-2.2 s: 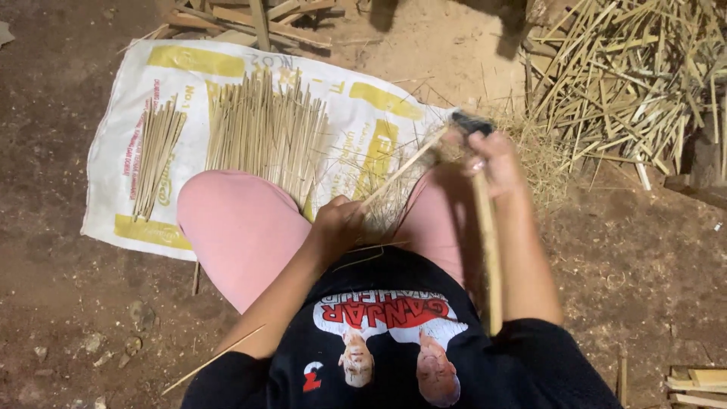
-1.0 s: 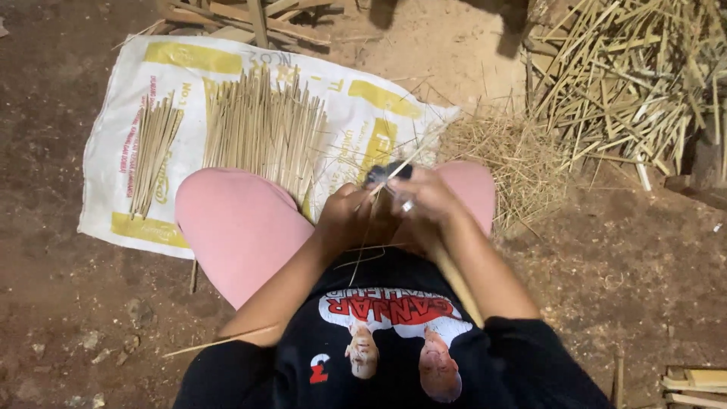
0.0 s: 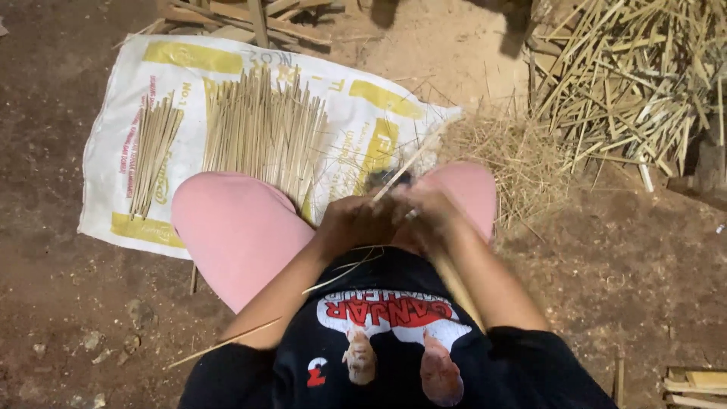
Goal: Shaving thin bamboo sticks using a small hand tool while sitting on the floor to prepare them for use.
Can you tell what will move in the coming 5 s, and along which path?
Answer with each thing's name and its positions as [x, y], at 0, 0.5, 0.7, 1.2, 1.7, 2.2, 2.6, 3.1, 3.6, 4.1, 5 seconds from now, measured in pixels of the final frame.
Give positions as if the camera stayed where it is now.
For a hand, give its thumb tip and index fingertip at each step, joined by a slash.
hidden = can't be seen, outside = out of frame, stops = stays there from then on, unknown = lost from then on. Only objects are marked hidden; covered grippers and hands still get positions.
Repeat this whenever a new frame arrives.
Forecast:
knife with long wooden handle: [437, 252] [459, 246] [456, 232] [446, 245] [435, 254] [429, 249] [480, 221] [455, 235] [448, 242] [441, 247] [437, 244]
left hand: [384, 213]/[369, 212] [373, 211]/[380, 211] [366, 217]/[376, 223] [367, 222]/[372, 214] [385, 209]/[381, 203] [383, 204]/[372, 212] [372, 211]/[359, 215] [376, 210]/[361, 215] [375, 210]/[371, 207] [377, 204]/[365, 213] [366, 211]/[357, 212]
right hand: [419, 176]/[423, 171] [430, 165]/[440, 168] [418, 168]/[432, 190] [403, 178]/[415, 183] [391, 188]/[398, 192] [380, 183]/[399, 191] [465, 137]/[476, 141] [420, 159]/[437, 173] [402, 169]/[426, 191] [398, 175]/[406, 199] [407, 174]/[405, 175]

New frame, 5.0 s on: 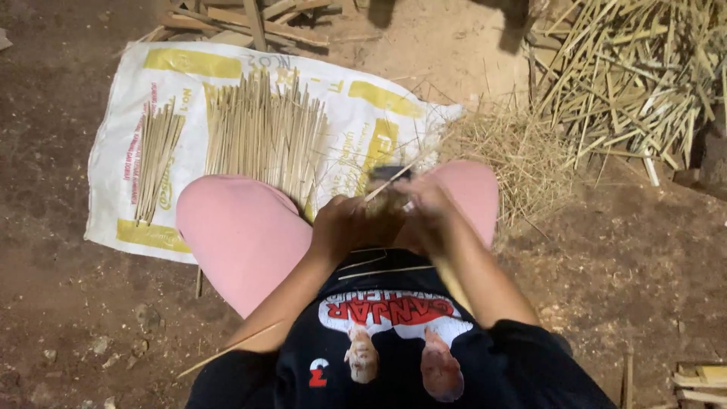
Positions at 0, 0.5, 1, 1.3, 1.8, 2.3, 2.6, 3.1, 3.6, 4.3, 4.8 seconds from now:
knife with long wooden handle: [435, 248] [461, 237] [462, 229] [468, 220] [462, 225] [460, 227] [429, 243] [421, 243] [447, 231] [468, 225] [438, 262]
thin bamboo stick: [393, 180] [402, 180] [404, 171] [396, 172] [398, 170] [396, 170] [389, 172] [381, 172] [390, 173] [401, 178] [402, 191]
left hand: [365, 215]/[356, 216] [364, 218]/[362, 215] [367, 208]/[363, 200] [361, 207]/[358, 200] [360, 204]/[352, 207] [355, 206]/[349, 201] [357, 194]/[352, 202] [357, 189]/[356, 195] [366, 190]/[364, 193] [389, 200]/[378, 207] [407, 218]/[387, 221]
right hand: [404, 178]/[402, 179] [438, 157]/[436, 164] [433, 145]/[444, 157] [438, 138]/[446, 148] [438, 145]/[444, 152] [430, 151]/[438, 155] [380, 167]/[385, 186] [373, 176]/[384, 186] [415, 154]/[418, 157] [443, 150]/[447, 150] [387, 183]/[398, 205]

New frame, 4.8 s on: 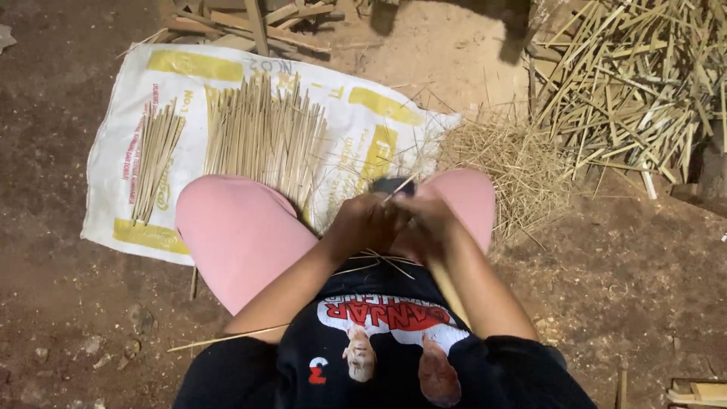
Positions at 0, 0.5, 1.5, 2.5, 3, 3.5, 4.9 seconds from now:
knife with long wooden handle: [433, 259] [475, 230] [449, 245] [465, 231] [471, 222] [486, 215] [434, 244]
thin bamboo stick: [399, 189] [376, 182] [411, 169] [403, 179] [399, 183] [413, 172] [388, 180]
left hand: [404, 215]/[383, 218] [379, 181]/[376, 180] [360, 210]/[369, 200] [362, 221]/[348, 225] [363, 217]/[352, 230] [361, 221]/[354, 235] [363, 216]/[362, 225]
right hand: [384, 180]/[395, 202] [476, 151]/[480, 149] [424, 175]/[428, 171] [434, 153]/[441, 149] [444, 148]/[453, 150] [458, 134]/[465, 133] [404, 173]/[413, 175]

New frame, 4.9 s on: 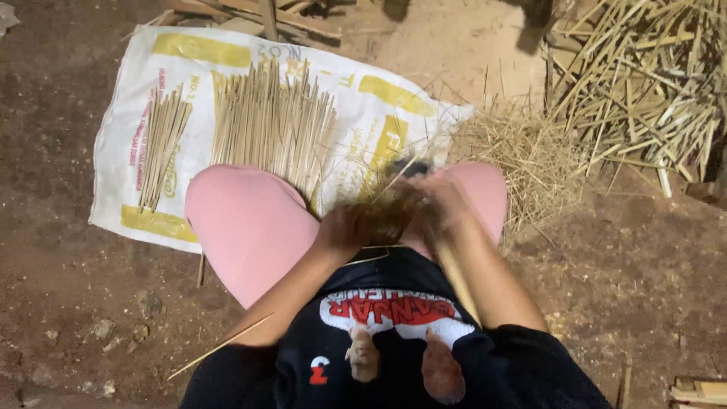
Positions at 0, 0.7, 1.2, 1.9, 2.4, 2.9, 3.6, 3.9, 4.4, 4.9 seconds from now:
knife with long wooden handle: [441, 244] [461, 225] [480, 211] [456, 232] [442, 248] [426, 258] [440, 239] [419, 253] [435, 236] [439, 233]
thin bamboo stick: [396, 177] [403, 173] [413, 170] [403, 172] [395, 183] [385, 196] [386, 186] [376, 190] [367, 193] [371, 188]
left hand: [370, 214]/[368, 222] [364, 213]/[360, 229] [365, 211]/[375, 220] [363, 213]/[376, 214] [361, 211]/[376, 226] [359, 214]/[373, 234] [372, 208]/[367, 210] [376, 203]/[361, 214] [361, 205]/[350, 214] [355, 204]/[347, 215]
right hand: [413, 170]/[422, 173] [421, 150]/[438, 155] [459, 131]/[461, 131] [427, 156]/[433, 160] [404, 171]/[408, 173] [379, 191]/[388, 195] [405, 164]/[420, 171] [375, 190]/[398, 206] [401, 170]/[422, 179] [405, 167]/[412, 170]

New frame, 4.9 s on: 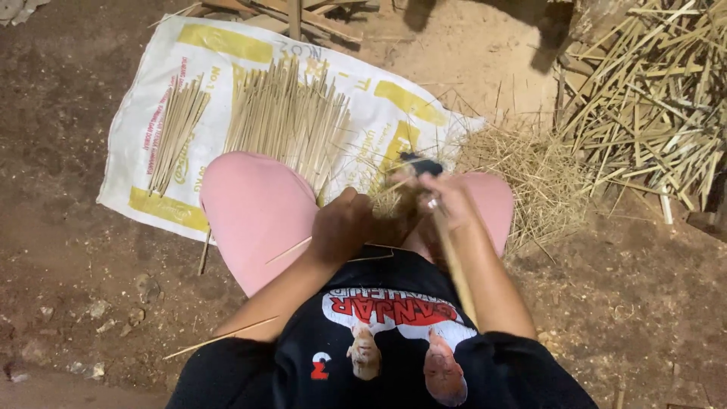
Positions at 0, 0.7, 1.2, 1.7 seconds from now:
knife with long wooden handle: [446, 242] [461, 241] [448, 247] [438, 260]
thin bamboo stick: [384, 191] [380, 198] [341, 211] [405, 186]
left hand: [367, 206]/[358, 215] [364, 202]/[357, 212] [367, 194]/[372, 197] [361, 226]/[370, 210]
right hand: [419, 174]/[425, 178] [452, 164]/[447, 171] [437, 167]/[416, 169] [407, 194]/[400, 180]

